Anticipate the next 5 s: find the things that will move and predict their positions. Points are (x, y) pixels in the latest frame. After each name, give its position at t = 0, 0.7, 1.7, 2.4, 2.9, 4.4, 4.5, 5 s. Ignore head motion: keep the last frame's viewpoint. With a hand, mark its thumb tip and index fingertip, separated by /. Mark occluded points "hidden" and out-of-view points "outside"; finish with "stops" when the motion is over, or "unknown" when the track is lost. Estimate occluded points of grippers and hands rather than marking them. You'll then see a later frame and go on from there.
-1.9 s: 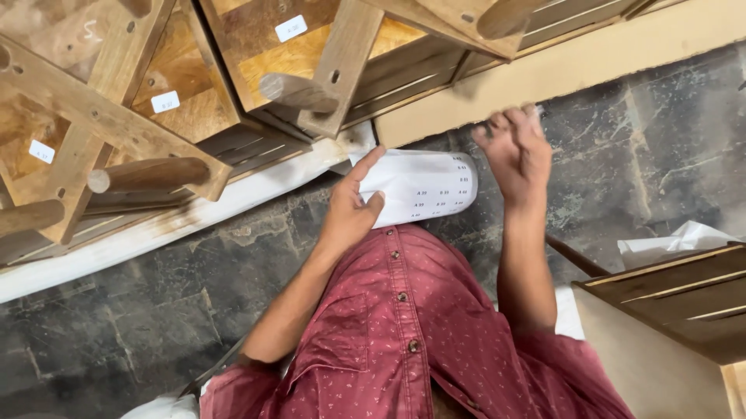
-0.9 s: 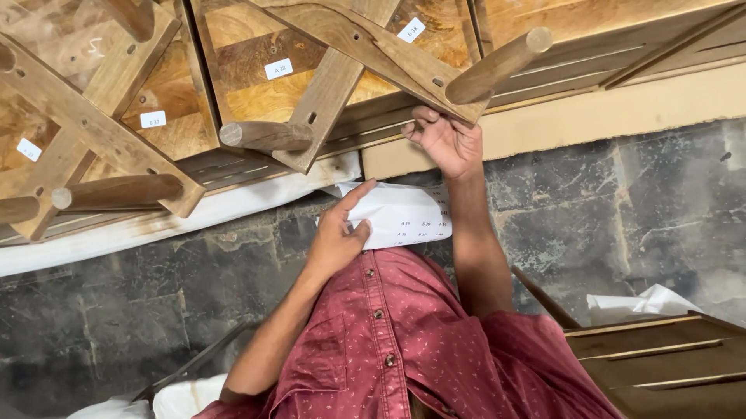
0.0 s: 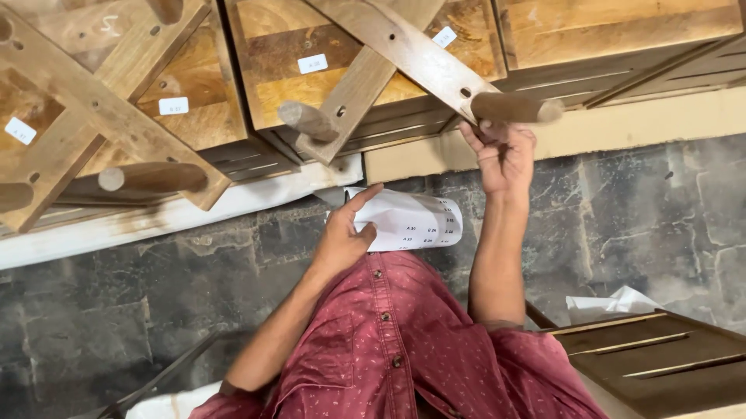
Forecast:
white sheet of numbered labels: (408, 220) (370, 216) (374, 170) (372, 169) (378, 171) (416, 185) (416, 207) (423, 173)
wooden cross base with legs: (390, 35) (363, 25) (371, 11) (363, 12) (372, 19) (382, 20) (371, 2) outside
left hand: (371, 226)/(381, 183) (337, 224)/(347, 178) (402, 117)/(444, 49) (397, 127)/(441, 55) (400, 127)/(441, 56) (393, 190)/(419, 111) (390, 213)/(413, 139) (389, 191)/(411, 138)
right hand: (493, 123)/(499, 107) (471, 114)/(473, 107) (469, 112)/(473, 109) (472, 117)/(475, 104) (467, 113)/(471, 100) (465, 108)/(489, 92) (458, 83)/(477, 73) outside

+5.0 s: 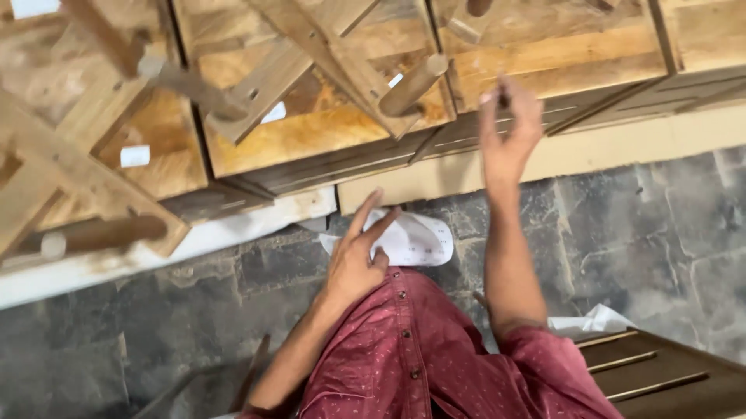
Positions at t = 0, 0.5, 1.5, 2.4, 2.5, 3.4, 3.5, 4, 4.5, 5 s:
white sheet of numbered labels: (408, 239) (457, 217) (496, 191) (489, 206) (484, 209) (421, 208) (417, 209) (401, 207) (410, 208) (412, 209)
wooden cross base with legs: (476, 14) outside hidden (428, 4) stops
small white numbered sticker: hidden hidden hidden hidden hidden (460, 68) (450, 55) (455, 57) (454, 66) (457, 63)
left hand: (377, 254)/(397, 208) (425, 235)/(449, 199) (442, 208)/(406, 184) (459, 222)/(469, 226) (460, 218)/(471, 220) (418, 226)/(426, 222) (416, 228)/(423, 224) (398, 227)/(407, 218) (405, 226)/(414, 221) (405, 229)/(413, 231)
right hand: (483, 99)/(497, 80) outside (550, 195)/(582, 147) (520, 229)/(528, 207) (516, 231)/(523, 210) (471, 67)/(475, 67) (453, 51)/(464, 53) (455, 65)/(483, 65) (446, 54)/(467, 54) (458, 63)/(479, 70)

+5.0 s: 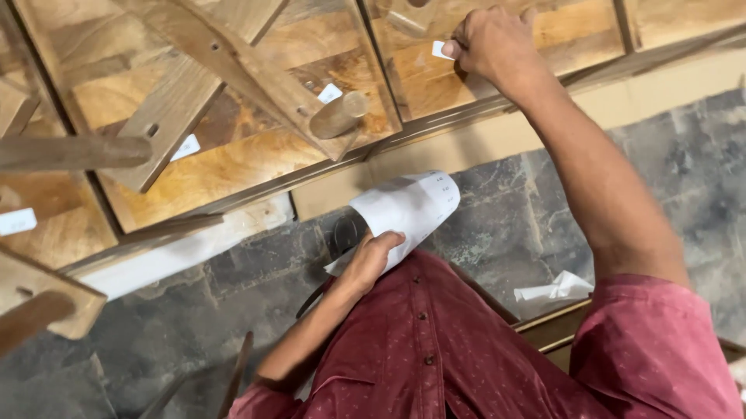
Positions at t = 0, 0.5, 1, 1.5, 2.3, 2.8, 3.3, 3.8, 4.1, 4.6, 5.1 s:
white sheet of numbered labels: (404, 212) (424, 199) (456, 201) (458, 203) (425, 208) (412, 207) (415, 205) (413, 202) (414, 204) (407, 211) (415, 212)
wooden cross base with legs: (414, 12) (414, 12) (414, 12) (414, 12) (414, 12) (414, 12) (414, 12) (414, 12) (414, 12) (414, 12) outside
small white numbered sticker: (443, 50) (393, 81) stops
small white numbered sticker: hidden hidden hidden hidden (529, 118) (504, 51) (513, 48) (520, 43) stops
left hand: (399, 235)/(407, 233) (401, 228)/(422, 221) (422, 213)/(450, 200) (435, 221)/(457, 214) (402, 214)/(422, 204) (387, 218)/(415, 204) (391, 218)/(418, 207) (389, 217)/(418, 208) (391, 222)/(417, 214) (382, 230)/(407, 210) (389, 233)/(417, 213)
right hand: (443, 48)/(467, 53) (499, 205)/(499, 188) (505, 224)/(509, 203) (511, 221)/(518, 198) (530, 118)/(529, 114) (530, 33)/(522, 24) (512, 27)/(532, 39) (524, 18)/(546, 28) (531, 35)/(548, 41) (542, 14)/(570, 14) outside

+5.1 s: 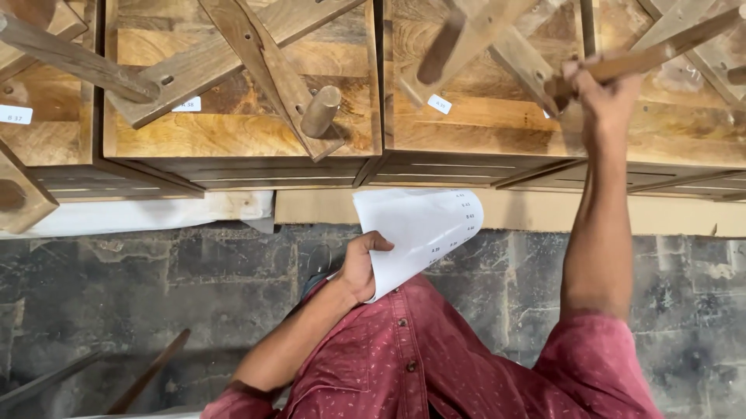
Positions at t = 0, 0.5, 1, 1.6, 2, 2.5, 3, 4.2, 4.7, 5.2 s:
white sheet of numbered labels: (416, 230) (418, 239) (428, 246) (445, 267) (448, 266) (449, 272) (454, 270) (436, 269) (420, 280) (429, 285)
wooden cross base with legs: (495, 17) (517, 92) (549, 159) (549, 159) (549, 159) (549, 159) (549, 159) (549, 159) (608, 130) (607, 129)
left hand: (387, 243)/(416, 233) (385, 239)/(414, 231) (392, 227)/(419, 234) (418, 271)/(433, 273) (418, 281)/(436, 280) (431, 267)/(444, 273) (441, 251)/(445, 254) (451, 221)/(507, 176) (462, 223)/(508, 178) (470, 228)/(514, 187)
right hand: (576, 74)/(588, 69) (593, 150)/(612, 145) (476, 263)/(513, 234) (473, 289)/(481, 274) (480, 292)/(491, 276) (477, 299)/(486, 279) (475, 298)/(486, 289) (495, 183)/(490, 170) (547, 205)/(527, 183) (541, 198)/(529, 180)

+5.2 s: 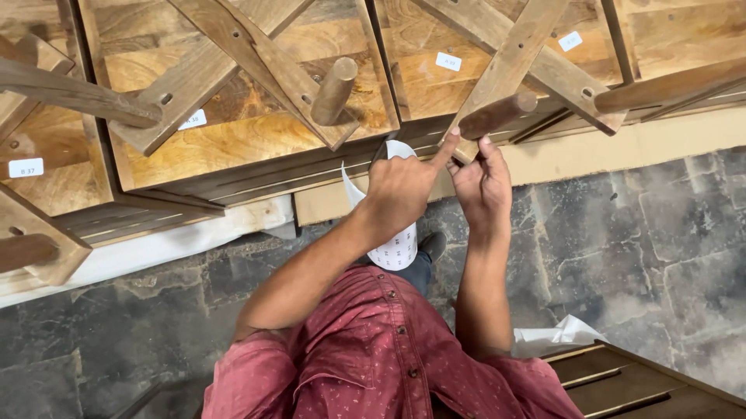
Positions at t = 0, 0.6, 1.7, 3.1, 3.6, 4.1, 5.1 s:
white sheet of numbered labels: (393, 242) (395, 241) (400, 245) (403, 245) (467, 234) (463, 191) (457, 221)
wooden cross base with legs: (521, 47) (511, 48) (513, 45) (510, 46) (491, 50) stops
left hand: (424, 179)/(450, 126) (423, 182)/(450, 131) (428, 185)/(457, 133) (425, 186)/(452, 133) (446, 235)/(459, 218) (445, 205)/(435, 170) (414, 227)/(429, 215)
right hand: (488, 138)/(474, 123) (483, 141)/(476, 128) (483, 145)/(483, 132) (477, 145)/(473, 148) (572, 176)/(574, 177) (512, 215)/(540, 180) (506, 219)/(521, 187)

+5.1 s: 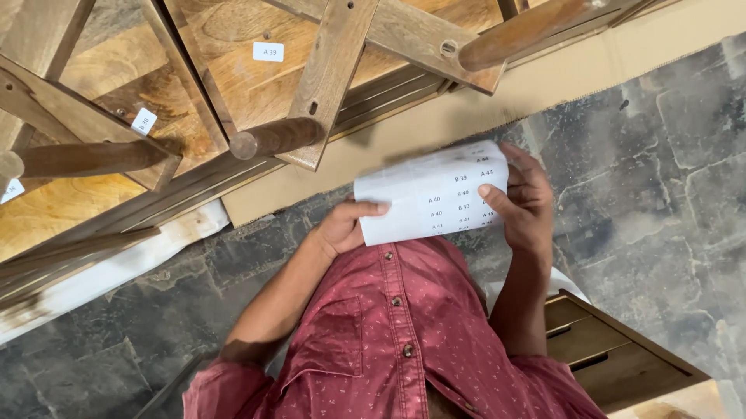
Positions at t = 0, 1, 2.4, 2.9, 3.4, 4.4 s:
white sheet of numbered labels: (431, 196) (410, 199) (421, 190) (426, 180) (412, 188) (406, 188)
left hand: (383, 210)/(406, 190) (385, 220)/(409, 206) (407, 199)/(423, 107) (415, 163)/(446, 65) (412, 157)/(444, 62) (407, 159)/(440, 67)
right hand: (485, 187)/(502, 146) (461, 196)/(465, 183) (487, 90)/(473, 63) (475, 78)/(458, 63) (466, 93)/(449, 80) (496, 85)/(480, 81)

